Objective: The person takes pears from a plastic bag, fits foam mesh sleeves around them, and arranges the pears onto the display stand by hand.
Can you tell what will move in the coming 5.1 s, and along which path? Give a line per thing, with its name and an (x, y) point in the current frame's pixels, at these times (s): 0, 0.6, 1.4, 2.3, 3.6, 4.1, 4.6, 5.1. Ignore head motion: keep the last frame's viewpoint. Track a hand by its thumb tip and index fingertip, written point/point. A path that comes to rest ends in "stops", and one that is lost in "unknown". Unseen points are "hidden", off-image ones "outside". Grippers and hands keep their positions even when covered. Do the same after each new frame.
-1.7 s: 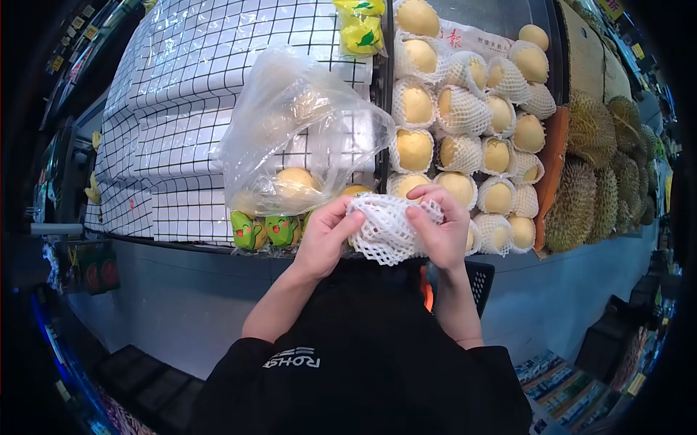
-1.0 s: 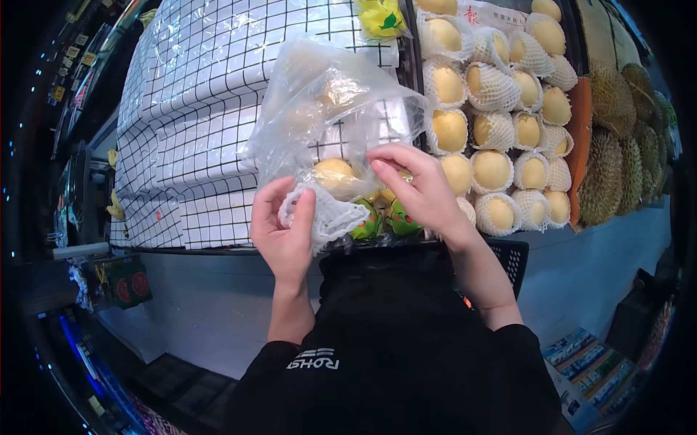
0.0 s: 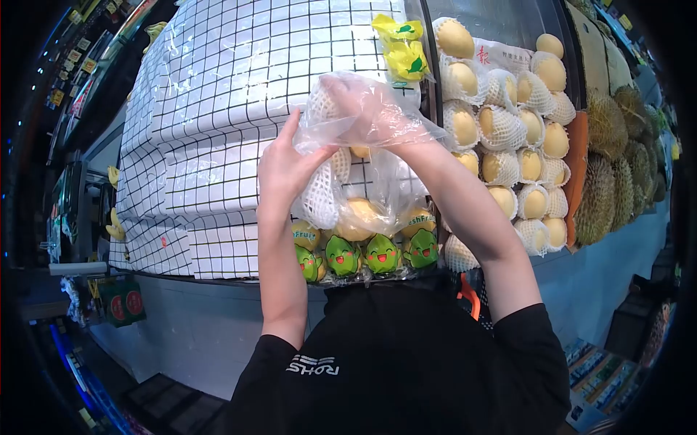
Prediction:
white foam mesh sleeve: (320, 196) (321, 175) (321, 203) (390, 273) (389, 289) (390, 279) (365, 275) (343, 242)
clear plastic bag: (368, 147) (366, 156) (362, 133) (350, 148) (350, 148) (350, 148) (350, 159) (350, 156)
yellow pear in foam mesh: (330, 107) (349, 123) (384, 165) (410, 209) (393, 209) (403, 186) (406, 168) (407, 146)
left hand: (333, 144)/(293, 109) (301, 123)/(303, 118) (302, 154)/(279, 129) (395, 236)/(391, 232) (388, 235)/(394, 201) (407, 233)/(400, 200) (368, 231)/(360, 223) (322, 211)/(315, 203)
right hand: (328, 124)/(327, 78) (349, 150)/(351, 95) (411, 150)/(377, 146) (413, 220)/(413, 181) (396, 261)/(416, 178) (410, 217)/(416, 160) (404, 187)/(405, 141) (402, 168)/(408, 119)

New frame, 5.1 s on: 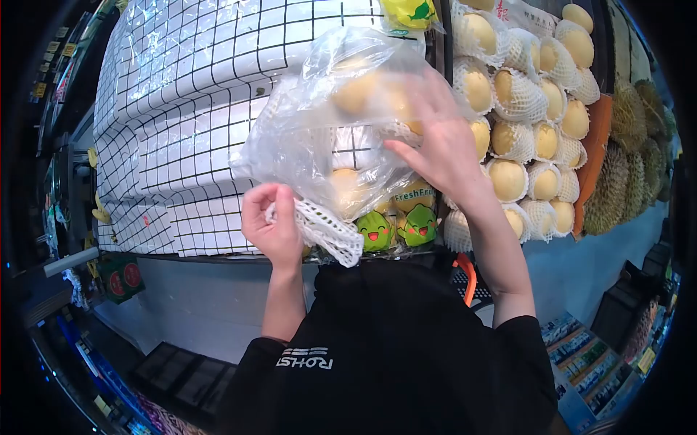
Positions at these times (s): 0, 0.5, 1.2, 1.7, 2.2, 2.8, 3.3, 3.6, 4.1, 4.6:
white foam mesh sleeve: (325, 231) (302, 198) (292, 188) (305, 192) (296, 195) (424, 319) (464, 315) (425, 304) (455, 278) (505, 199)
clear plastic bag: (332, 125) (348, 112) (354, 118) (356, 105) (348, 117) (361, 124) stops
yellow pear in foam mesh: (407, 109) (426, 100) stops
yellow pear in foam mesh: (300, 125) (300, 125) (277, 114) (378, 153) (467, 200) (472, 268) (502, 254) (478, 221) (527, 214) (552, 126)
left hand: (299, 193)/(289, 183) (284, 132)/(265, 109) (261, 128)/(273, 120) (284, 127)/(282, 115) (257, 146)/(249, 130) (439, 329)/(414, 245) (485, 293)/(457, 196) (429, 195)/(457, 179) (469, 182)/(500, 174) (505, 104)/(516, 112)
right hand: (399, 137)/(409, 77) (333, 138)/(321, 105) (300, 130)/(282, 81) (362, 190)/(381, 109) (486, 222)/(447, 132) (485, 247)/(441, 214) (521, 250)/(480, 227) (510, 275)/(528, 213) (530, 236)/(532, 212) (561, 138)/(564, 102)

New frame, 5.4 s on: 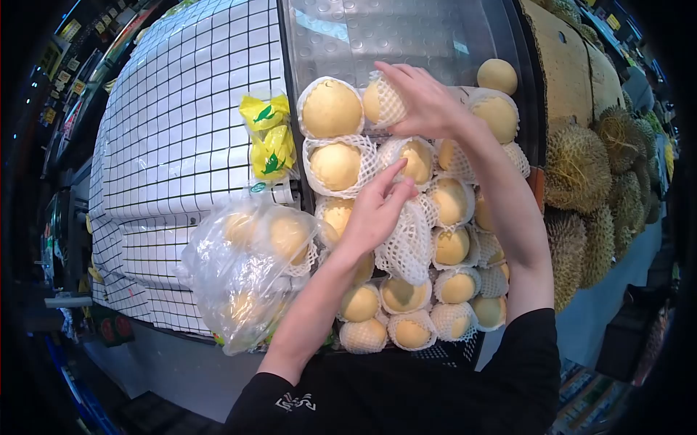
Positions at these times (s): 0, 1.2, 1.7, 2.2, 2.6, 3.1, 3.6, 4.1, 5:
white foam mesh sleeve: (406, 239) (343, 328) (245, 334) (219, 352) (207, 328) (202, 325) (210, 325) (211, 315) (217, 315)
clear plastic bag: (248, 270) (248, 270) (248, 270) (215, 260) (235, 239) (233, 260) (234, 243) (220, 246) (199, 266)
yellow pear in foam mesh: (290, 239) (290, 239) (290, 239) (271, 248) (270, 244) (256, 256) (265, 257) stops
bare yellow pear: (241, 227) (241, 227) (241, 227) (241, 227) (241, 227) (241, 227) (245, 242) (239, 261) (264, 317)
left hand: (410, 182)/(403, 163) (322, 310)/(324, 287) (210, 338)/(180, 290) (216, 333)/(183, 299) (197, 311)/(166, 278) (187, 311)/(173, 285) (197, 311)/(188, 290) (193, 298)/(185, 277) (193, 300)/(185, 275)
right hand: (395, 124)/(381, 63) (359, 319)/(354, 296) (282, 325)/(282, 303) (268, 258)/(258, 228) (269, 266)/(273, 223) (261, 265)/(250, 233) (253, 251)/(250, 239) (237, 274)/(231, 243) (296, 292)/(250, 285)

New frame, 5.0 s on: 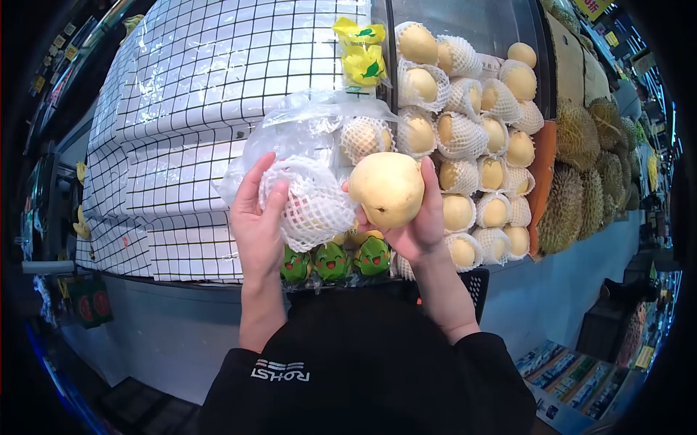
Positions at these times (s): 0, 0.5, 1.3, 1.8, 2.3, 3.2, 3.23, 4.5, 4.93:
white foam mesh sleeve: (309, 203) (311, 202) (291, 201) (314, 194) (322, 198) (310, 201) (308, 202) (333, 199) (336, 152)
yellow pear in foam mesh: (366, 139) (366, 139) (366, 139) (365, 139) (359, 150) (352, 146) (354, 146) (405, 219) (424, 210)
bare yellow pear: (386, 189) (376, 190) (304, 153) (311, 135) stops
left hand: (282, 181)/(269, 155) (269, 195)/(283, 166) (255, 193)/(241, 171) (298, 182)/(293, 158) (304, 184)/(300, 161) (282, 191)/(284, 169) (281, 192)/(283, 169) (306, 187)/(300, 160) (354, 169)/(358, 153)
right hand: (428, 156)/(365, 160) (411, 171)/(374, 161) (308, 169)/(301, 143) (351, 144)/(362, 124) (360, 171)/(362, 125) (351, 166)/(359, 121) (352, 165)/(362, 121) (441, 206)/(394, 186) (447, 206)/(416, 185)

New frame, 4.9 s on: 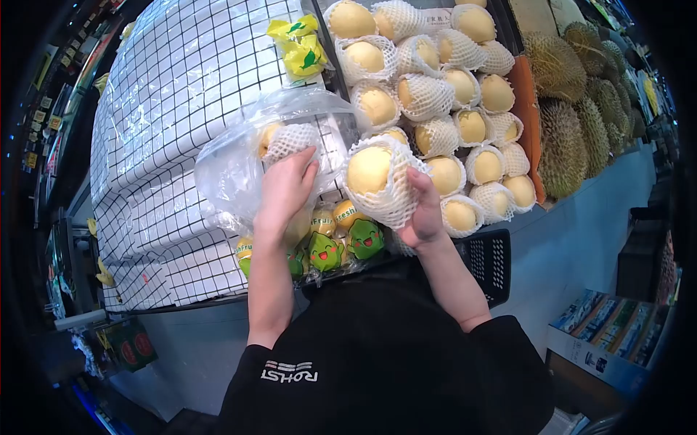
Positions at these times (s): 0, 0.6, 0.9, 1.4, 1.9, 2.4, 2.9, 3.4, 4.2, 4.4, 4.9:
white foam mesh sleeve: (292, 147) (321, 133) (324, 134) (316, 144) stops
yellow pear in foam mesh: (381, 179) (376, 176) (388, 174) (394, 175) (456, 132) (484, 78) (477, 71) (479, 71) (478, 72) (479, 73) (499, 49)
left hand: (312, 157)/(314, 141) (322, 161)/(317, 141) (325, 154)/(316, 140) (409, 181)/(367, 130) (468, 124)/(440, 101) (475, 37)/(458, 20) (463, 31)/(454, 31) (471, 26)/(456, 36) (477, 25)/(458, 32) (474, 21)/(455, 27) (467, 46)/(464, 32)
right hand: (408, 170)/(375, 156) (377, 183)/(384, 140) (391, 187)/(403, 137) (398, 210)/(422, 125) (467, 162)/(472, 96) (501, 73)/(487, 61) (492, 63)/(477, 55) (493, 64)/(479, 56) (491, 66)/(478, 55) (491, 66)/(479, 56) (506, 41)/(500, 34)

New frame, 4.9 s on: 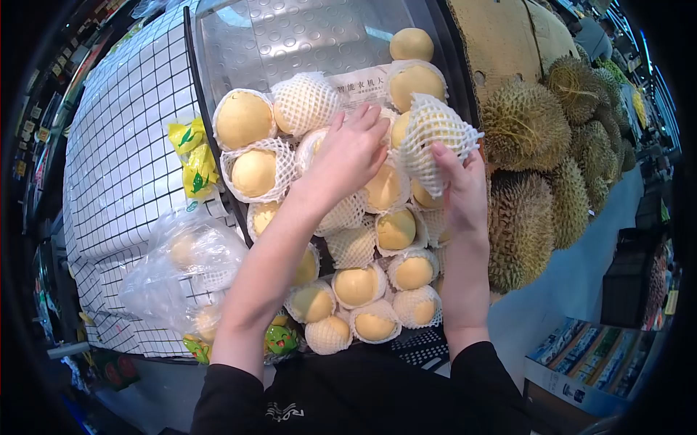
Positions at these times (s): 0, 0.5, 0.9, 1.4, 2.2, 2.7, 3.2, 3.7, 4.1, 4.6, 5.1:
white foam mesh sleeve: (218, 270) (218, 270) (218, 270) (218, 270) (218, 270) (218, 270) (218, 270) (218, 270) (205, 276) (206, 278) (210, 296)
clear plastic bag: (183, 272) (183, 272) (183, 272) (183, 272) (183, 272) (183, 272) (183, 272) (183, 272) (179, 286) (195, 277) (173, 298)
yellow pear in foam mesh: (432, 141) (360, 77) (358, 85) (360, 87) (366, 86) stops
bare yellow pear: (184, 251) (184, 251) (184, 251) (184, 251) (184, 251) (184, 251) (184, 251) (184, 251) (184, 251) (188, 244) (165, 287)
left hand: (384, 141)/(383, 118) (380, 156)/(386, 135) (378, 155)/(385, 132) (379, 157)/(385, 134) (334, 291)/(336, 263) (296, 359)/(293, 343) (257, 375)/(254, 364) (172, 342)/(168, 334) (173, 289)/(167, 274) (199, 253)/(177, 229) (148, 289)/(158, 262)
right hand: (432, 145)/(435, 119) (372, 99)/(353, 55) (367, 104)/(344, 66) (364, 105)/(345, 64) (390, 232)/(392, 213) (306, 333)/(304, 314) (261, 357)/(256, 343) (207, 327)/(202, 317) (207, 264)/(189, 253) (220, 286)/(206, 269) (204, 302)/(192, 280)

